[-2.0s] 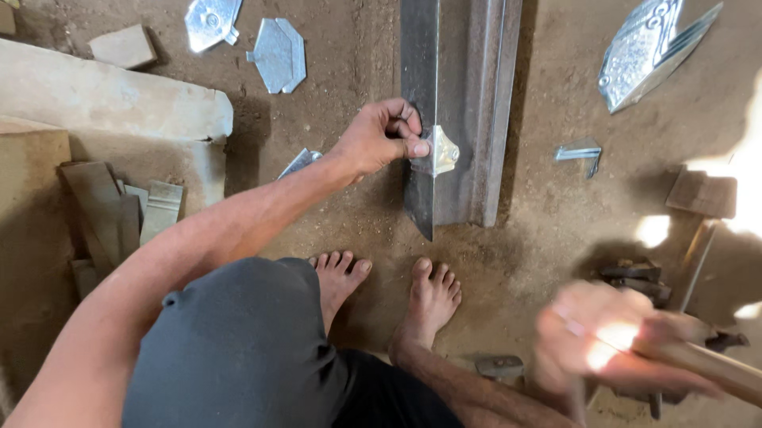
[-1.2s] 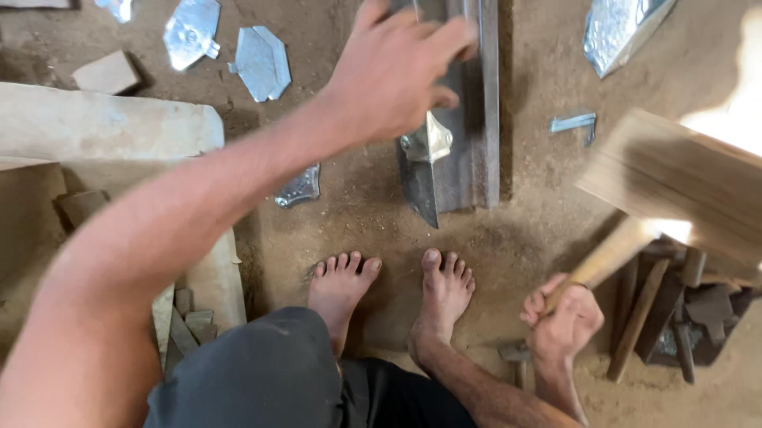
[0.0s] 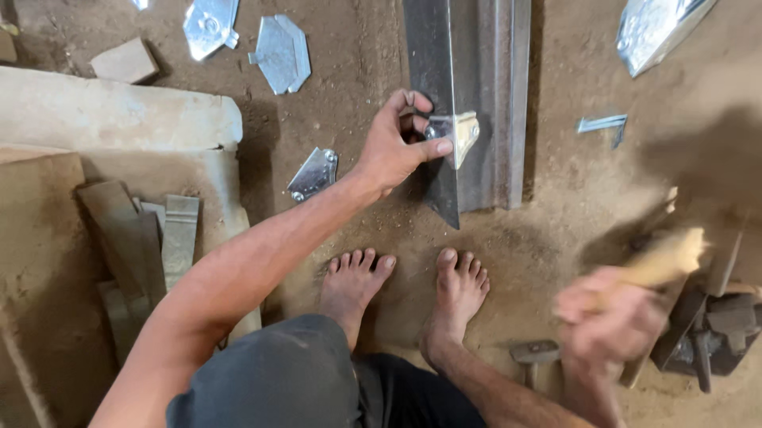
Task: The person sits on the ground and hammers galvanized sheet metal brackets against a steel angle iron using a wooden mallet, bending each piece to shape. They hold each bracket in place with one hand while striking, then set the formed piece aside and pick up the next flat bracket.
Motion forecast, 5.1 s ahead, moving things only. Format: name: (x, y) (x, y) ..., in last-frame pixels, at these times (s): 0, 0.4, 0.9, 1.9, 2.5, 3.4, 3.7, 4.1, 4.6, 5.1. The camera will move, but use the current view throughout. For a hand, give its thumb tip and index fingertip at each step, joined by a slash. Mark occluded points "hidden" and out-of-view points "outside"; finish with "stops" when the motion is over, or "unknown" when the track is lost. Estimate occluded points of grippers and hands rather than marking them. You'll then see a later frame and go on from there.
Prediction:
wooden mallet: (661, 262) (681, 289) (715, 333) (512, 234) stops
embossed galvanized bracket: (452, 136) (452, 134) (455, 137) (430, 257) (415, 239) (427, 247) (563, 192) (601, 129) stops
embossed galvanized bracket: (313, 174) (313, 174) (313, 174) (313, 174) (313, 174) (313, 174) (313, 174) (326, 178) (351, 75) (410, 107)
left hand: (446, 146)/(427, 110) (447, 146)/(425, 108) (447, 149)/(426, 111) (422, 246)/(422, 243) (416, 246)/(406, 227) (418, 247)/(417, 237) (362, 193)/(366, 164) (306, 168)/(333, 132) (341, 107)/(339, 74) (419, 130)/(406, 100)
right hand: (601, 271)/(578, 272) (628, 275)/(600, 274) (668, 326)/(627, 314) (452, 279)/(474, 256) (424, 244)/(430, 247) (428, 245)/(434, 230) (575, 186)/(581, 181) (593, 139)/(651, 131) (505, 290)/(529, 284) (510, 289)/(525, 285)

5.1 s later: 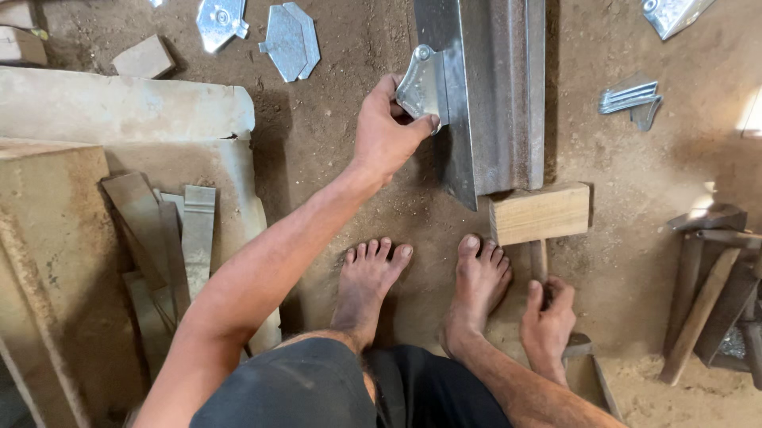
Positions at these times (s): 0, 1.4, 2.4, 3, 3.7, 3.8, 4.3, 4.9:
wooden mallet: (539, 218) (671, 204) (718, 226) (712, 158) (584, 192) (584, 192) (584, 192) (663, 184)
embossed galvanized bracket: (421, 88) (447, 105) (451, 105) (450, 105) (497, 228) (502, 260) (456, 173) (455, 113)
left hand: (432, 116)/(418, 85) (453, 120)/(455, 91) (459, 124)/(461, 99) (458, 123)/(458, 96) (481, 228)/(488, 218) (490, 261)/(493, 261) (446, 177)/(457, 163) (451, 119)/(467, 100)
right hand: (535, 281)/(551, 277) (581, 269)/(572, 279) (703, 265)/(646, 254) (642, 254)/(596, 252) (558, 281)/(565, 254) (538, 279)/(521, 252) (516, 230)/(528, 209) (596, 295)/(631, 277)

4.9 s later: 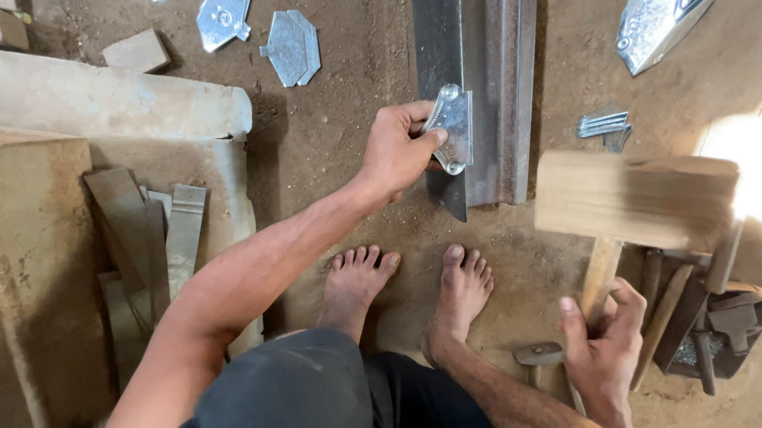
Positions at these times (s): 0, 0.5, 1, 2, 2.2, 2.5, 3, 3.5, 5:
wooden mallet: (631, 204) (701, 149) (578, 127) (555, 161) (596, 216) (537, 226) (537, 226) (613, 239) (666, 213)
embossed galvanized bracket: (450, 128) (456, 127) (459, 126) (456, 126) (457, 127) (491, 267) (431, 155) (444, 129) (445, 129)
left hand: (442, 133)/(457, 117) (447, 132)/(461, 110) (449, 130)/(463, 103) (447, 129)/(456, 104) (449, 131)/(457, 99) (473, 279)/(490, 276) (429, 163)/(435, 152) (441, 132)/(444, 122) (447, 131)/(448, 118)
right hand: (569, 306)/(600, 289) (591, 271)/(573, 261) (547, 245)/(555, 249) (543, 274)/(549, 283) (557, 292)/(566, 297) (515, 281)/(498, 264) (520, 250)/(529, 240) (572, 314)/(576, 295) (561, 279)/(544, 277)

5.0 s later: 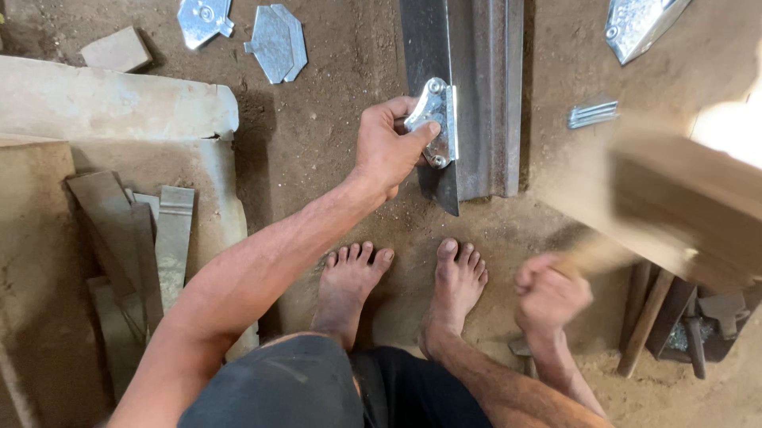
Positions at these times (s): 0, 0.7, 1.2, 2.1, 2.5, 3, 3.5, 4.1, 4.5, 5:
wooden mallet: (655, 202) (564, 216) (564, 216) (652, 197) (588, 116) (651, 130) (546, 115) (551, 48) (698, 65) outside
embossed galvanized bracket: (436, 122) (496, 194) (472, 191) (454, 104) (454, 103) (460, 101) (452, 101) (463, 96) stops
left hand: (437, 124)/(438, 112) (450, 209)/(490, 182) (445, 189)/(456, 183) (423, 109)/(431, 99) (426, 107)/(437, 98) (434, 103)/(442, 95) (433, 104)/(441, 98) (436, 102)/(442, 94) stops
right hand: (553, 270)/(537, 268) (530, 289)/(553, 271) (493, 211)/(486, 201) (569, 289)/(593, 277) (541, 250)/(544, 255) (559, 256)/(556, 252) (531, 242)/(544, 252) (559, 213)/(561, 225) (579, 236)/(572, 245) (589, 282)/(579, 267)

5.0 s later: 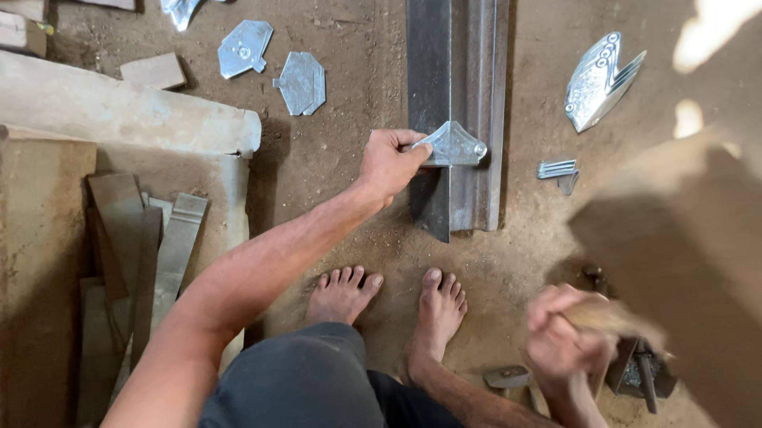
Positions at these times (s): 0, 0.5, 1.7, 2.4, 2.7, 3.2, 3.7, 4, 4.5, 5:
wooden mallet: (691, 256) (540, 117) (618, 283) (670, 273) (682, 290) (502, 152) (577, 227) (562, 243) (616, 305) (585, 153)
embossed galvanized bracket: (450, 146) (450, 145) (444, 156) (438, 160) (435, 161) (422, 163) (418, 157) (432, 158) stops
left hand: (430, 146)/(432, 145) (428, 147)/(431, 142) (433, 147)/(420, 133) (432, 156)/(417, 141) (430, 158)/(415, 142) (428, 159)/(413, 143) (454, 174)/(463, 143) (431, 161)/(427, 140) (427, 167)/(410, 134) (429, 170)/(413, 137)
right hand: (559, 309)/(550, 296) (534, 250)/(534, 267) (603, 284)/(562, 278) (631, 269)/(594, 260) (623, 292)/(612, 275) (520, 242)/(504, 258) (511, 308)/(494, 316) (498, 316)/(486, 326) (506, 282)/(501, 279) (523, 266)/(517, 269)

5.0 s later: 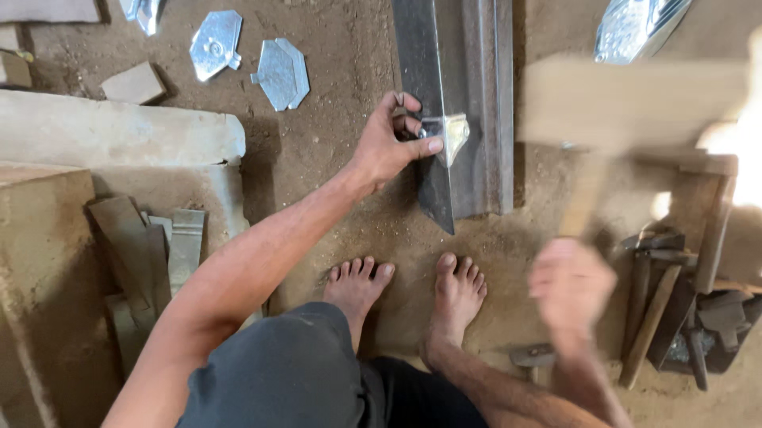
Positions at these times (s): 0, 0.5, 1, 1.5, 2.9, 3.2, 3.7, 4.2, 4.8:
wooden mallet: (619, 113) (745, 337) (536, 248) (515, 246) stops
embossed galvanized bracket: (446, 136) (448, 138) (441, 155) (408, 245) (584, 145) stops
flat polygonal metal plate: (281, 74) (281, 74) (281, 74) (281, 74) (281, 74) (281, 74) (291, 66) (456, 280) (463, 271)
left hand: (439, 146)/(419, 110) (441, 147)/(421, 111) (438, 148)/(433, 139) (395, 229)/(382, 237) (409, 277)/(409, 264) (356, 165)/(343, 155) (286, 64)/(258, 25) (446, 273)/(454, 240) (449, 254)/(457, 231)
right hand: (548, 245)/(541, 248) (682, 311)/(655, 306) (542, 309)/(569, 304) (416, 259)/(426, 266) (575, 148)/(621, 133) (570, 207)/(613, 197) (540, 277)/(562, 277) (422, 300)/(449, 234) (432, 301)/(459, 221)

